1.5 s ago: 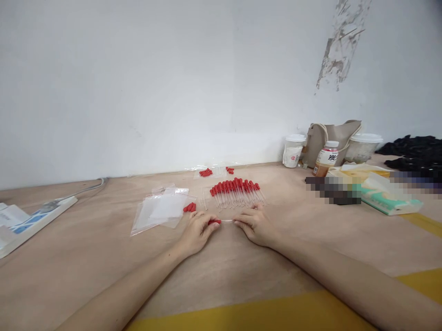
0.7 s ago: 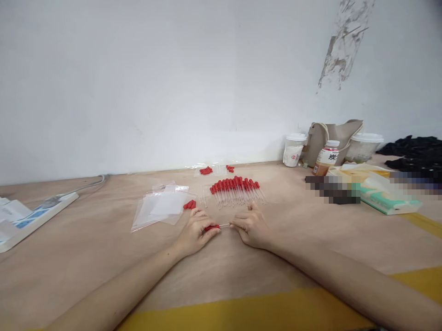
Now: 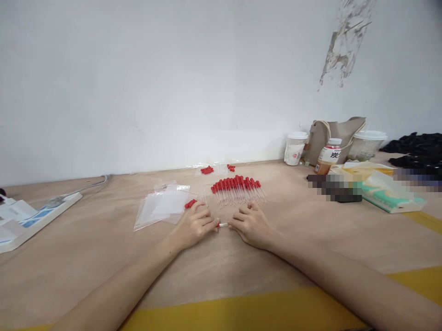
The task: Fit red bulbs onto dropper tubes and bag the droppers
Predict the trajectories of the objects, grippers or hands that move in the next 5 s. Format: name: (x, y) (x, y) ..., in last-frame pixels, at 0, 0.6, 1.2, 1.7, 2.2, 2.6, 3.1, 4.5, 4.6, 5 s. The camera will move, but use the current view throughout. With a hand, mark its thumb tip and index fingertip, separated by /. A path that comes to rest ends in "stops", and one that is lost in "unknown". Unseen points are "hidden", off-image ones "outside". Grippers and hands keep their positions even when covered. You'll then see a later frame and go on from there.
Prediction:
red rubber bulb: (217, 226) (252, 181) (258, 187) stops
clear dropper tube: (224, 225) (258, 189) (261, 195) (262, 193) (262, 193) (262, 193) (262, 193) hidden hidden hidden
red rubber bulb: hidden hidden hidden (193, 204) (195, 205) (210, 218) (209, 217) (214, 224) stops
clear dropper tube: hidden hidden hidden hidden (206, 204) (226, 219) (227, 216) (227, 222) (227, 223) (226, 226)
left hand: (217, 226)/(221, 225) (213, 222)/(206, 228) (211, 219)/(201, 229) (196, 209)/(189, 208) (195, 206)/(193, 207) (205, 219)/(204, 218) (212, 218)/(214, 218) (219, 226)/(220, 227) stops
right hand: (232, 224)/(233, 226) (252, 185)/(253, 191) (250, 187)/(253, 193) (210, 198)/(215, 199) (209, 202)/(211, 204) (231, 222)/(235, 222) (234, 215)/(237, 217) (233, 220)/(233, 225) (232, 220)/(232, 225) (228, 223)/(230, 229)

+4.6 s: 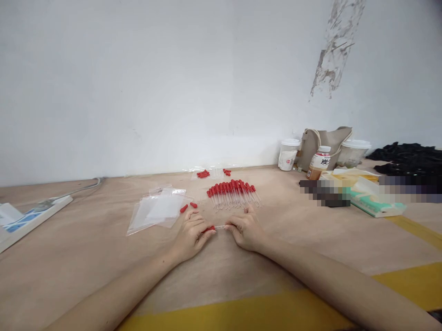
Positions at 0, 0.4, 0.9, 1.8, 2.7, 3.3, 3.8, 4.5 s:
red rubber bulb: (210, 228) (212, 231) (217, 199) (227, 192) hidden hidden hidden hidden
clear dropper tube: (222, 227) (221, 230) (228, 207) (230, 201) hidden hidden hidden hidden
red rubber bulb: (184, 209) (184, 209) (184, 209) (184, 209) (185, 204) (207, 220) (207, 222) (207, 230)
clear dropper tube: hidden hidden hidden hidden hidden (224, 218) (220, 222) (220, 228)
left hand: (215, 230)/(216, 232) (215, 231)/(217, 232) (194, 214)/(194, 203) (188, 211)/(187, 205) (182, 207)/(186, 201) (212, 224)/(211, 223) (211, 224)/(213, 225) (213, 232)/(215, 234)
right hand: (228, 224)/(228, 229) (224, 227)/(226, 233) (233, 209)/(234, 215) (225, 193)/(227, 197) unknown

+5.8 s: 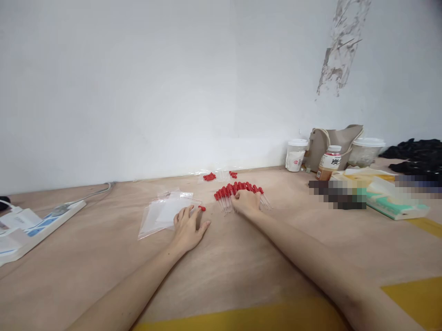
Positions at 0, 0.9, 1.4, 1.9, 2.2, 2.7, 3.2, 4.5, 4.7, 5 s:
red rubber bulb: (202, 209) (201, 210) (200, 208) (213, 221) (214, 221) (216, 226) (216, 229) (209, 195) (212, 194) (213, 195)
clear dropper tube: hidden (202, 201) (211, 200) (233, 217) (228, 221) (228, 225) (229, 228) (214, 210) (216, 206) (217, 206)
left hand: (206, 221)/(202, 209) (205, 214)/(203, 210) (202, 211)/(202, 208) (217, 222)/(218, 221) (217, 223)/(219, 221) (219, 227)/(221, 229) (221, 230)/(221, 231) (214, 195)/(212, 195) stops
right hand: (235, 196)/(237, 203) (203, 204)/(205, 198) (213, 200)/(213, 196) (242, 218)/(240, 220) (239, 223)/(235, 224) (238, 223)/(235, 227) (238, 226)/(238, 232) (259, 207)/(257, 211) (262, 205)/(262, 210) (260, 208)/(260, 214)

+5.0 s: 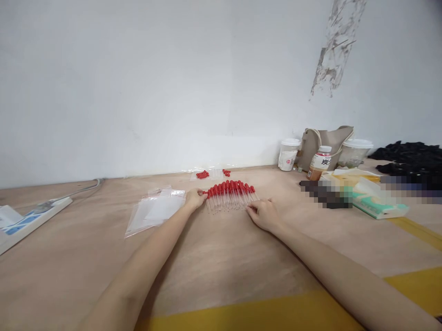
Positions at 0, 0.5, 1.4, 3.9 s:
clear zip bag: (164, 205) (165, 205) (211, 239) (216, 238)
red-bulb dropper: hidden (255, 196) (255, 196) (242, 195)
left hand: (207, 193)/(204, 191) (183, 213)/(174, 203) (199, 262)/(210, 229) (208, 256)/(217, 229)
right hand: (250, 207)/(250, 213) (243, 214)/(241, 215) (242, 220)/(239, 220) (239, 192)/(241, 179)

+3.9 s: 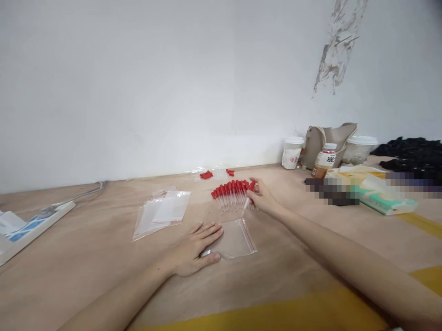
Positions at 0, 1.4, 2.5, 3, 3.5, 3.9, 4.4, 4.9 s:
clear zip bag: (231, 240) (239, 236) stops
red-bulb dropper: (249, 195) (244, 233) (245, 236) stops
red-bulb dropper: hidden hidden (251, 184) (275, 208) (256, 221) (244, 230) (243, 234) (243, 234)
left hand: (220, 258)/(226, 230) (228, 249)/(236, 227) (217, 242)/(228, 235) (219, 242)/(229, 236) (219, 243)/(227, 228) (219, 243)/(228, 230) (219, 243)/(229, 235) (219, 244)/(229, 235)
right hand: (247, 192)/(248, 179) (250, 234)/(246, 227) (248, 175)/(247, 177) (281, 196)/(281, 197) (263, 217)/(263, 216) (257, 223)/(251, 222) (252, 184)/(254, 186) (259, 179)/(259, 182)

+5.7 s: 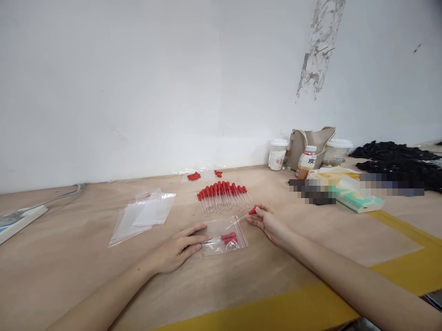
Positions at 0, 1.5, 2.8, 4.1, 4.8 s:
red-bulb dropper: (248, 215) (224, 233) stops
red-bulb dropper: hidden (236, 192) (231, 226) (221, 227) (221, 227)
red-bulb dropper: hidden hidden hidden (252, 187) (249, 208)
right hand: (254, 208)/(256, 207) (232, 185)/(234, 186) (239, 221)/(240, 221) (250, 189)/(251, 183) (247, 209)/(252, 205)

